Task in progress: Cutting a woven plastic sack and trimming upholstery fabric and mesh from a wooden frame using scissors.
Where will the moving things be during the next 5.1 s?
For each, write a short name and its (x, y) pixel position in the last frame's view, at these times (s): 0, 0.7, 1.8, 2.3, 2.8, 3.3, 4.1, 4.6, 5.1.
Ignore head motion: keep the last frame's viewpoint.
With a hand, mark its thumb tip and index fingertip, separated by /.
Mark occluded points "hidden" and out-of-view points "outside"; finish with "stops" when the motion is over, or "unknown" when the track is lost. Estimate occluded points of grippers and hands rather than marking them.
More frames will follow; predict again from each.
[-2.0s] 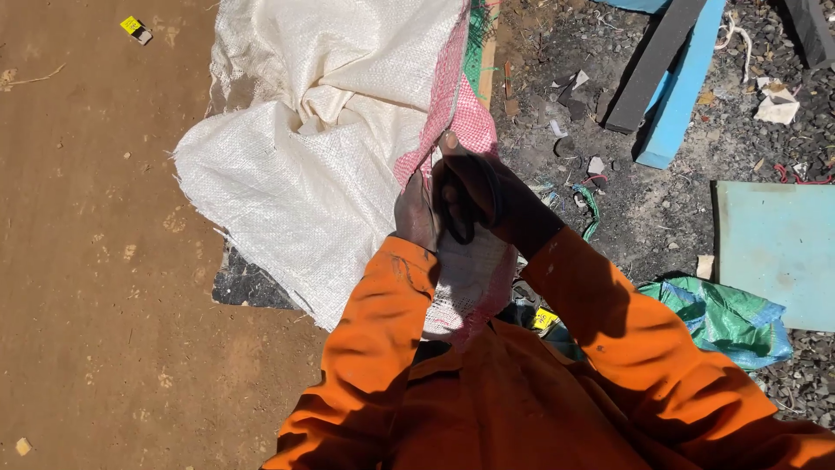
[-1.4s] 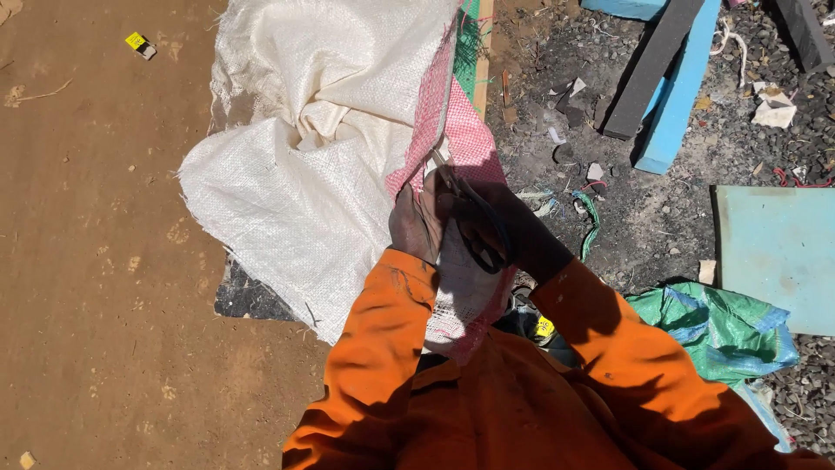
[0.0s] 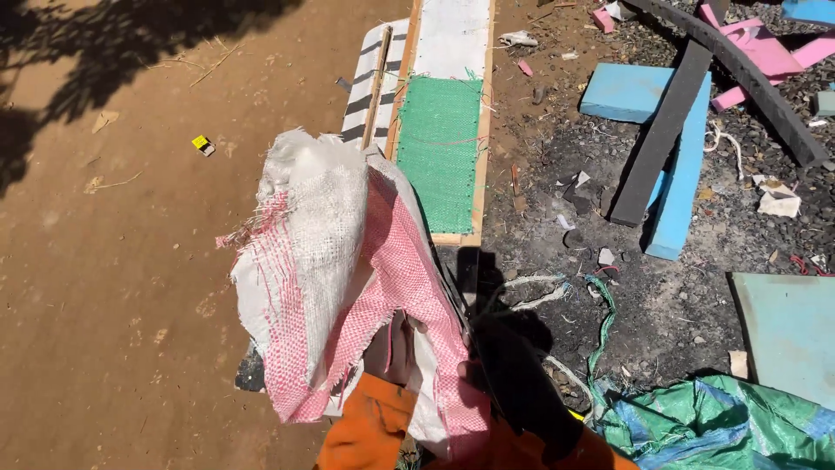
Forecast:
white woven sack with pink stripes: (352, 274) (347, 272) (351, 280) (346, 283) (361, 290) (293, 265) (344, 281) (349, 290) (353, 289)
large black-handled scissors: (470, 333) (447, 351) (447, 276) (449, 293) (458, 301) (458, 300) (407, 295) (414, 289) (406, 267)
left hand: (408, 337)/(409, 316) (411, 297)/(405, 268) (391, 319)/(402, 294) (475, 362)/(458, 354) (326, 284)/(304, 282) (375, 288)/(358, 271) (367, 250)/(362, 241) (366, 269)/(364, 260) (358, 272)/(361, 267)
right hand: (475, 319)/(467, 337) (477, 346)/(433, 369) (453, 245)/(437, 282) (438, 275)/(438, 293) (446, 299)/(452, 314) (462, 291)/(452, 306) (434, 303)/(391, 305) (406, 287)/(403, 289) (393, 262)/(400, 275)

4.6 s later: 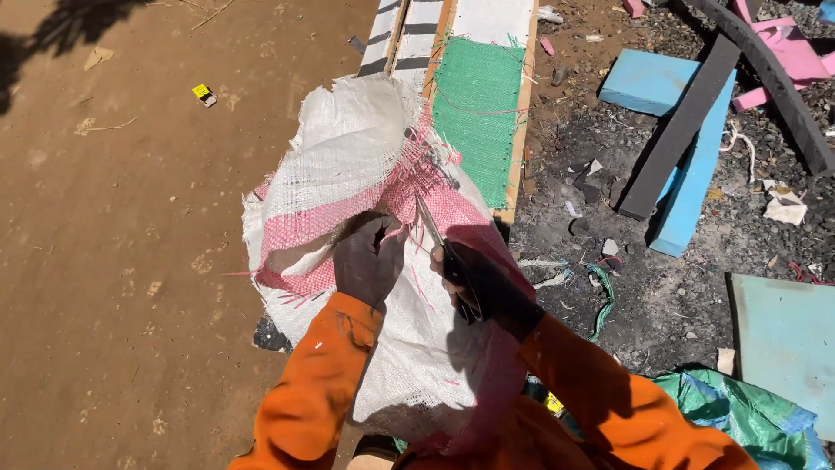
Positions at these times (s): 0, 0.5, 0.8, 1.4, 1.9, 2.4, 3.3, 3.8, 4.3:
white woven sack with pink stripes: (378, 255) (384, 254) (385, 258) (370, 258) (358, 238) (379, 260) (321, 257) (319, 259) (326, 265)
large black-handled scissors: (447, 258) (438, 236) (424, 226) (502, 231) (445, 149) (544, 280) (560, 301) (457, 348) (438, 322)
left hand: (397, 234)/(395, 225) (390, 236)/(393, 232) (383, 245)/(391, 241) (314, 236)/(305, 248) (233, 175)/(235, 177) (328, 353)/(333, 338) (419, 305)/(396, 248) (385, 300)/(377, 271) (399, 309)/(379, 284)
right hand: (441, 256)/(434, 258) (425, 229)/(429, 243) (413, 210)/(416, 239) (480, 246)/(498, 238) (446, 164)/(456, 142) (540, 280)/(538, 280) (579, 292)/(556, 285) (480, 342)/(459, 352) (434, 377)/(438, 313)

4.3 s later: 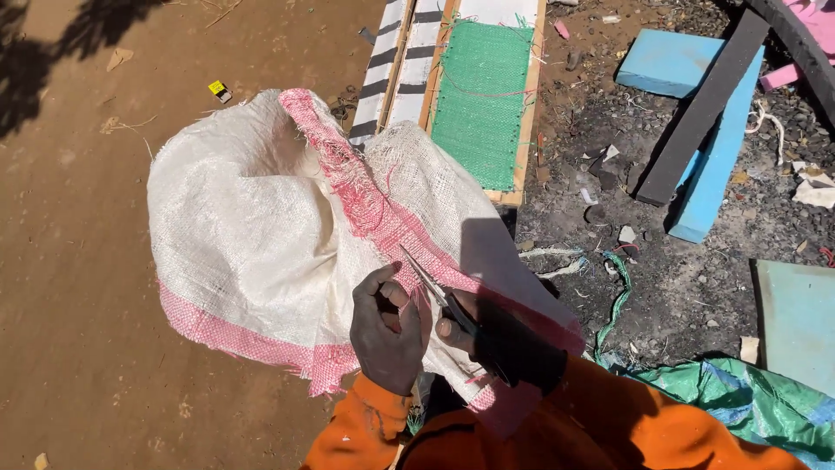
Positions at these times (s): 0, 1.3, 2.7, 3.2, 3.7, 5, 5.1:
white woven sack with pink stripes: (339, 248) (355, 260) (364, 243) (351, 240) (351, 238) (340, 246) (339, 245)
large black-handled scissors: (450, 305) (417, 226) (524, 250) (442, 245) (437, 240) (413, 200) (418, 197)
left hand: (411, 292)/(391, 266) (447, 302)/(451, 292) (391, 187)/(380, 167) (397, 202)/(394, 199) (393, 216)/(390, 212) (371, 233)/(372, 236) (365, 233)/(368, 238)
right hand: (447, 359)/(450, 297) (396, 238)/(410, 236) (512, 247)/(511, 265) (432, 231)/(428, 248) (427, 220)/(416, 245) (412, 151)/(395, 198) (418, 160)/(399, 203)

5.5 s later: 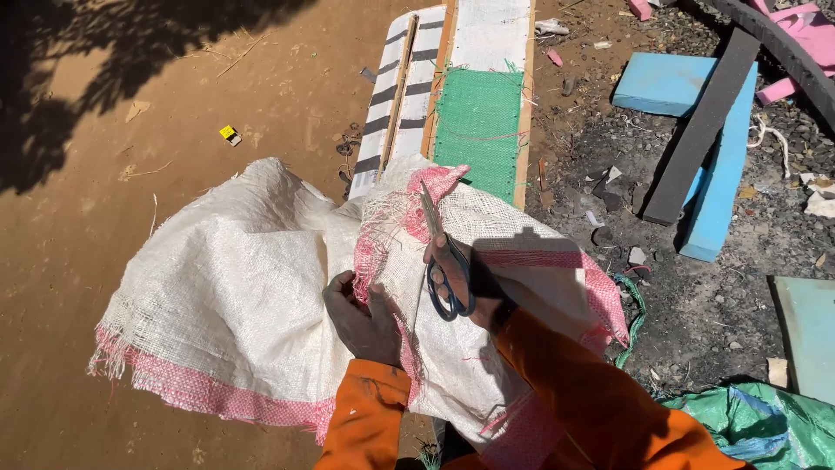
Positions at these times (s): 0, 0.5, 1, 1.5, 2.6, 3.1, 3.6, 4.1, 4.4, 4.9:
white woven sack with pink stripes: (346, 300) (378, 300) (393, 292) (398, 286) (408, 286) (410, 293) (419, 295) (431, 293) (419, 296) (422, 300)
large black-handled scissors: (441, 255) (455, 277) (466, 277) (452, 291) (464, 279) (470, 263) (477, 262) (484, 291) (519, 292) (521, 291)
left hand: (370, 283)/(351, 277) (391, 223)/(418, 167) (403, 187)/(409, 173) (415, 164)/(406, 158) (419, 169)/(400, 178) (438, 200)/(421, 212) (442, 212)/(443, 209) (433, 188)/(444, 171) (246, 149)/(252, 147) (308, 284)/(282, 276)
right hand: (436, 232)/(423, 260) (448, 260)/(436, 284) (464, 268)/(449, 283) (436, 266)/(427, 272) (471, 267)/(440, 275) (467, 260)/(450, 273) (467, 267)/(460, 273) (487, 297)/(464, 293) (508, 288)/(487, 294) (499, 286)/(493, 293)

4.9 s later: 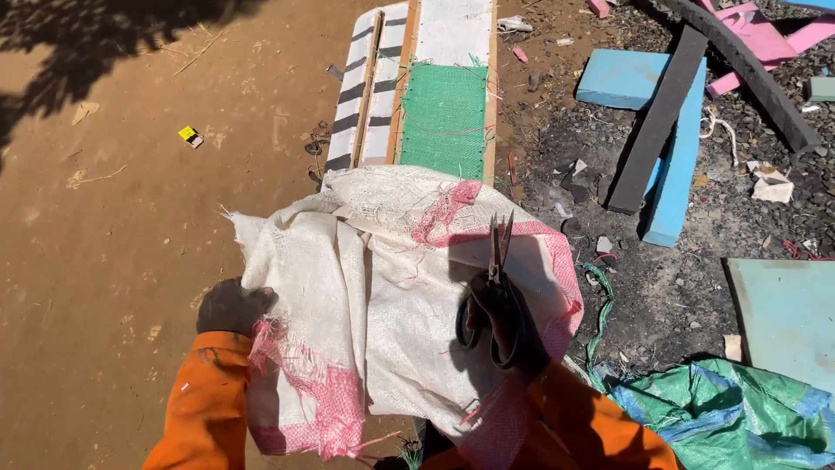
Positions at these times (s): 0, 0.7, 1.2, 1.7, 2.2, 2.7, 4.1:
white woven sack with pink stripes: (398, 300) (354, 232) (462, 245) (568, 274) (713, 326) outside outside
large black-handled scissors: (494, 287) (631, 293) (743, 298) outside outside outside outside
left hand: (278, 289)/(251, 282) (450, 295)/(447, 296) (370, 325)/(318, 250) (442, 258)/(405, 180) (551, 206)/(540, 212) outside outside
right hand: (472, 283)/(467, 291) (531, 282)/(536, 279) (719, 233)/(731, 241) outside outside outside outside

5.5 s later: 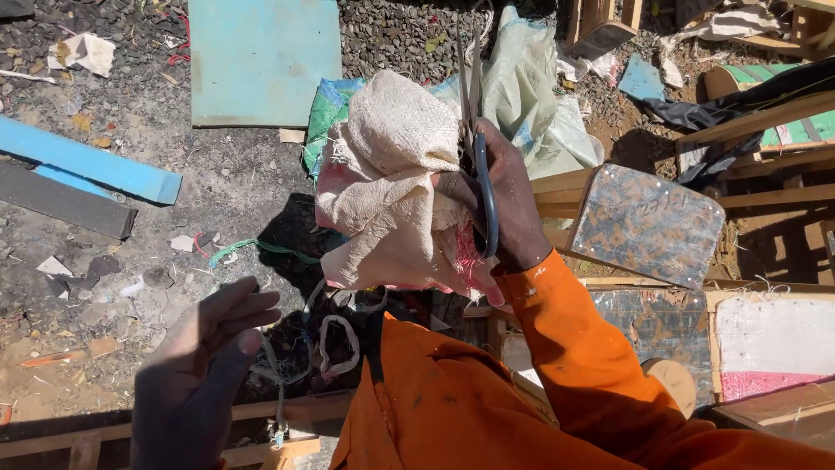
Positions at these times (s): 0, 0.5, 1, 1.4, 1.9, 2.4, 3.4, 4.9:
white woven sack with pink stripes: (398, 189) (428, 253) (442, 192) (456, 104) (496, 123) (501, 92) outside outside
large black-handled scissors: (478, 150) (514, 220) (528, 154) (539, 46) (586, 94) (578, 90) outside outside
left hand: (249, 335)/(252, 284) (290, 367)/(293, 308) (312, 259)/(317, 212) (364, 82)/(360, 72) (393, 67)/(391, 30) outside outside outside
right hand: (426, 173)/(448, 149) (462, 243)/(488, 216) (480, 166)/(512, 160) (494, 54)/(504, 49) (539, 100)/(568, 104) (535, 90)/(568, 100) outside outside

